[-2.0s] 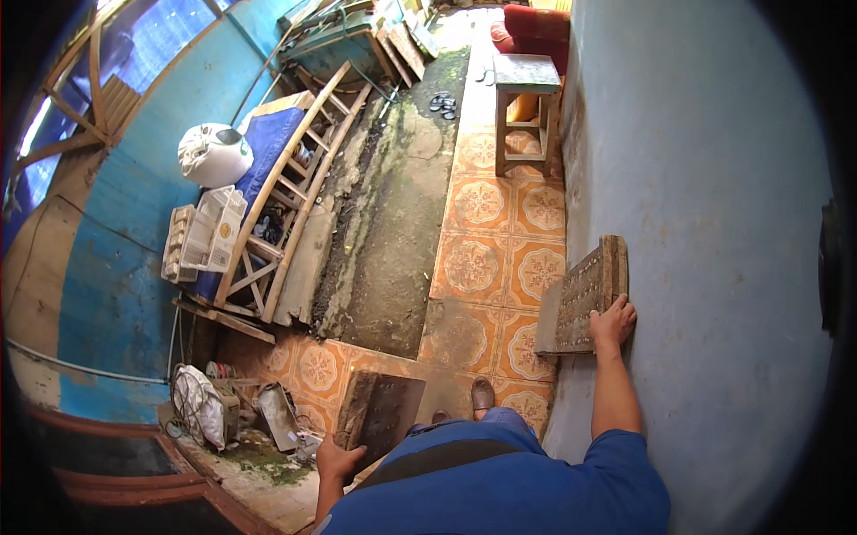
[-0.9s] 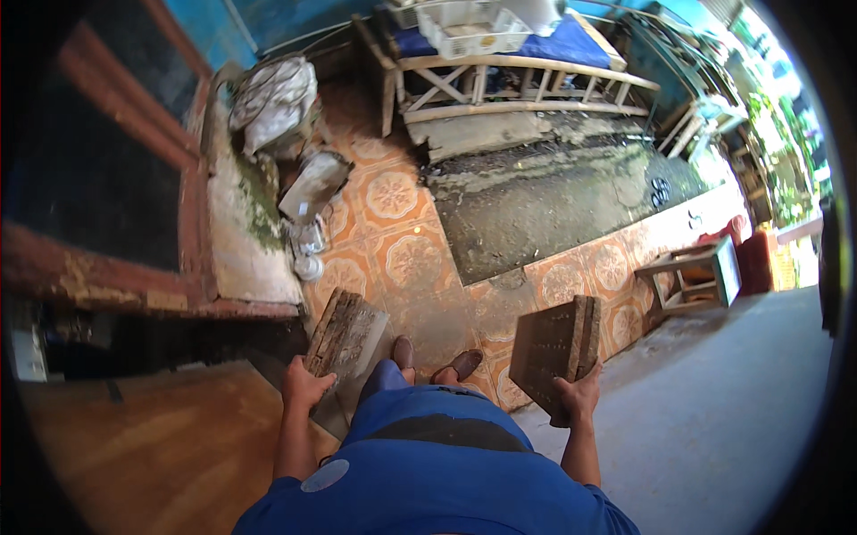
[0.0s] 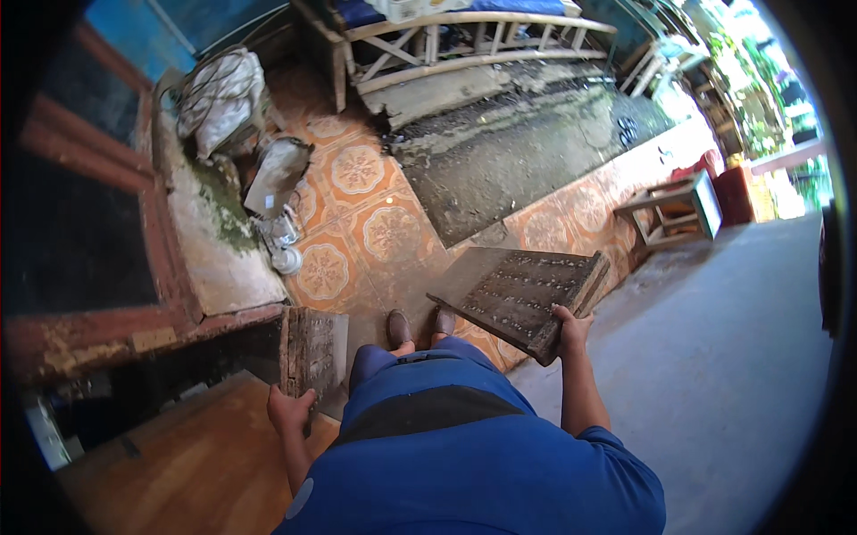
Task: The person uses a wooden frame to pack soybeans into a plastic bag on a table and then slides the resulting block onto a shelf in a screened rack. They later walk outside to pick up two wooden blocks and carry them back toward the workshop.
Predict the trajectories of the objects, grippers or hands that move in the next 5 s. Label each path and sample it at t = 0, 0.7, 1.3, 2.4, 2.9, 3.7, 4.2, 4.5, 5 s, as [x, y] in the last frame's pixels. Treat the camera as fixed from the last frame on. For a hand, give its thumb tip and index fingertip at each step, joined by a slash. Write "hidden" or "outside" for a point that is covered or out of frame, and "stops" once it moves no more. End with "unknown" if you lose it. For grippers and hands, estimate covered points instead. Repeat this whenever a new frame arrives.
thick stack of worn wooden boards: [312, 356] [354, 302] [401, 237] [503, 114] [554, 93] [596, 64] [607, 60] [610, 63] [618, 57]
studded wooden block with grey end: [520, 297] [566, 356] [558, 370] [576, 299] stops
left hand: [311, 391]/[285, 385] [330, 334]/[306, 320] [375, 251]/[355, 237] [494, 113]/[473, 96] [546, 87]/[529, 75] [596, 63]/[581, 51] [609, 56]/[595, 47] [613, 61]/[599, 54] [624, 59]/[612, 52]
right hand: [556, 307]/[584, 304] [579, 370]/[598, 380] [570, 403]/[591, 413] [595, 281]/[591, 288] [643, 227]/[642, 234] [646, 178]/[645, 184] [660, 137]/[660, 144] [662, 132]/[662, 138] [661, 102]/[661, 106]

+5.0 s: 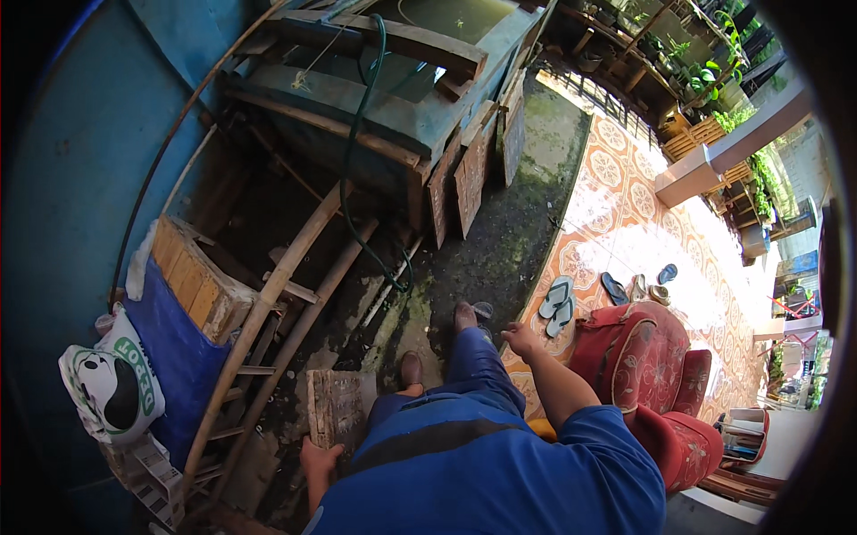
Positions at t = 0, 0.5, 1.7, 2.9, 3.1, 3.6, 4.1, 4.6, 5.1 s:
thick stack of worn wooden boards: [340, 408] [352, 382] [386, 357] [415, 425] [410, 446] [400, 509] outside outside outside
large thin weathered wooden board: [473, 175] [468, 183] [482, 172] [479, 216] [477, 240] [437, 270] [321, 363] [279, 428] [252, 472]
small thin weathered wooden board: [442, 191] [442, 191] [442, 191] [462, 211] [459, 233] [397, 310] [301, 406] [265, 459] [249, 505]
left hand: [341, 447]/[315, 437] [366, 435]/[335, 433] [416, 409]/[381, 412] [448, 467]/[429, 476] [445, 481]/[428, 488] [439, 514]/[429, 525] outside outside outside
right hand: [503, 335]/[510, 326] [478, 224]/[478, 208] [478, 183]/[469, 183] [481, 200]/[470, 183] [489, 219]/[483, 201] [422, 290]/[406, 277] [291, 401]/[279, 401] [241, 462]/[233, 465] [221, 511]/[213, 515]

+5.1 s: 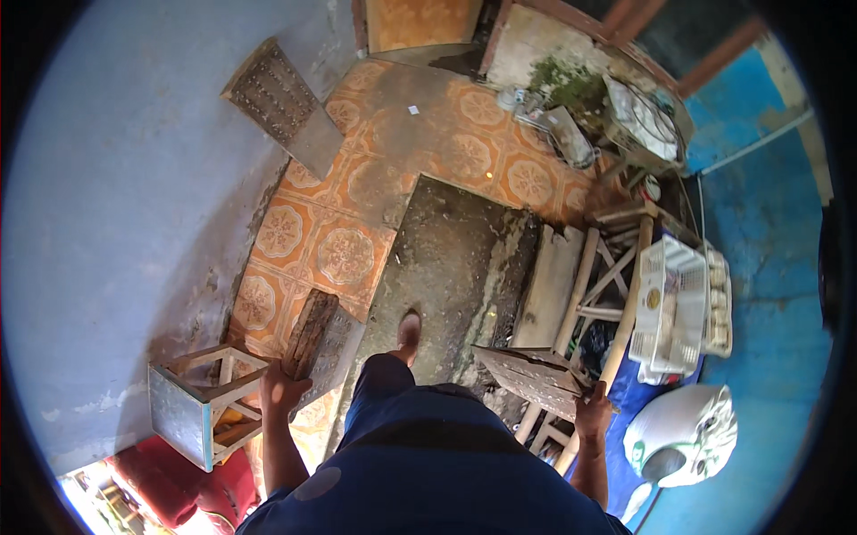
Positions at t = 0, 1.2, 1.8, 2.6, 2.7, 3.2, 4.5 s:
thick stack of worn wooden boards: [321, 342] [366, 100] [361, 42] outside outside outside outside
large thin weathered wooden board: [533, 381] [537, 129] [485, 47] outside outside outside outside
small thin weathered wooden board: [541, 360] [535, 124] [494, 44] outside outside outside outside
left hand: [307, 384]/[285, 370] [349, 129]/[338, 110] [346, 50]/[335, 46] outside outside outside outside
right hand: [580, 397]/[594, 386] [575, 130]/[579, 114] [529, 43]/[536, 34] outside outside outside outside

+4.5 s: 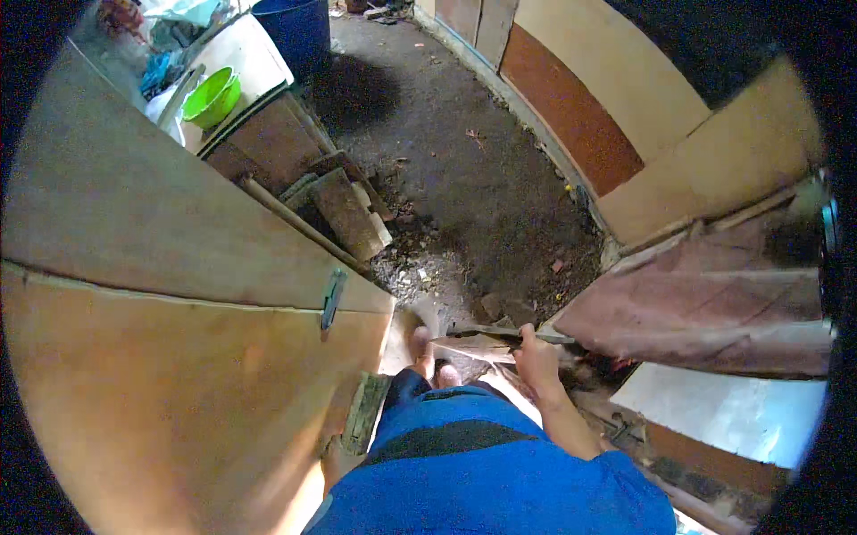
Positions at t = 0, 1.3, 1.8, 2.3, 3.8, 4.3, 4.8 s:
thick stack of worn wooden boards: [366, 412] [381, 275] [402, 217] [406, 200] [451, 177] [450, 171] [445, 166]
large thin weathered wooden board: [493, 333] [508, 99] [426, 73] [361, 85] [327, 112] [329, 117] [316, 91]
small thin weathered wooden board: [475, 349] [503, 70] [413, 46] [350, 46] [320, 80] [328, 83] [328, 83]
left hand: [367, 453]/[344, 436] [396, 290]/[365, 287] [421, 211]/[392, 225] [432, 179]/[407, 205] [493, 146]/[488, 174] [489, 140]/[478, 166] [475, 162]/[471, 171]
right hand: [521, 349]/[526, 336] [529, 106]/[524, 91] [446, 66]/[437, 63] [370, 78]/[365, 77] [322, 116]/[318, 122] [331, 110]/[328, 117] [312, 79]/[309, 86]

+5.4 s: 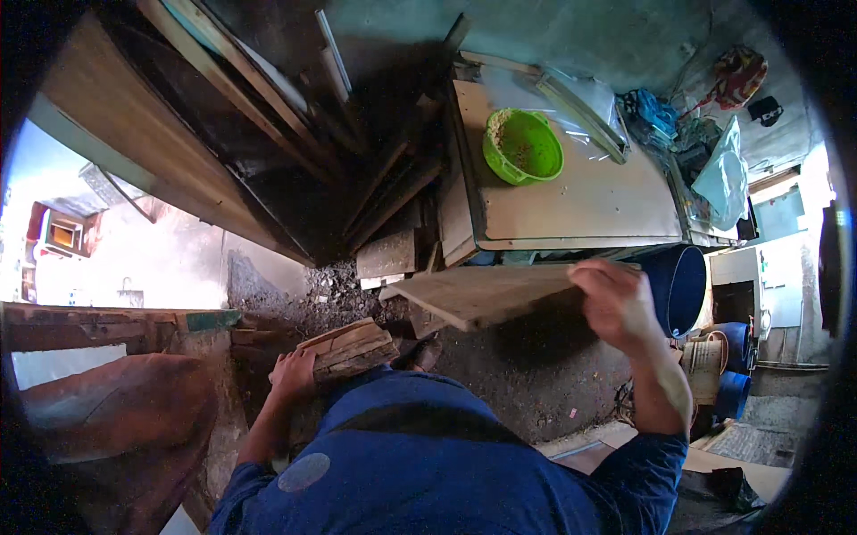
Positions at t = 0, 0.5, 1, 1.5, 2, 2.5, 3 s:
thick stack of worn wooden boards: [348, 350] [374, 342] [412, 330] [415, 282] [412, 277] [387, 257] [387, 257]
large thin weathered wooden board: [498, 290] [597, 290] [626, 375] [602, 414] [593, 429] [593, 402] [593, 407]
left hand: [317, 377]/[309, 357] [340, 368]/[336, 340] [375, 335]/[382, 313] [391, 263]/[412, 247] [401, 282]/[418, 240] [356, 292]/[336, 259] [372, 311]/[352, 285]
right hand: [595, 294]/[579, 277] [722, 327]/[732, 305] [716, 419]/[724, 406] [679, 470]/[696, 462] [662, 469]/[669, 468] [664, 450]/[667, 445] [666, 456]/[667, 454]

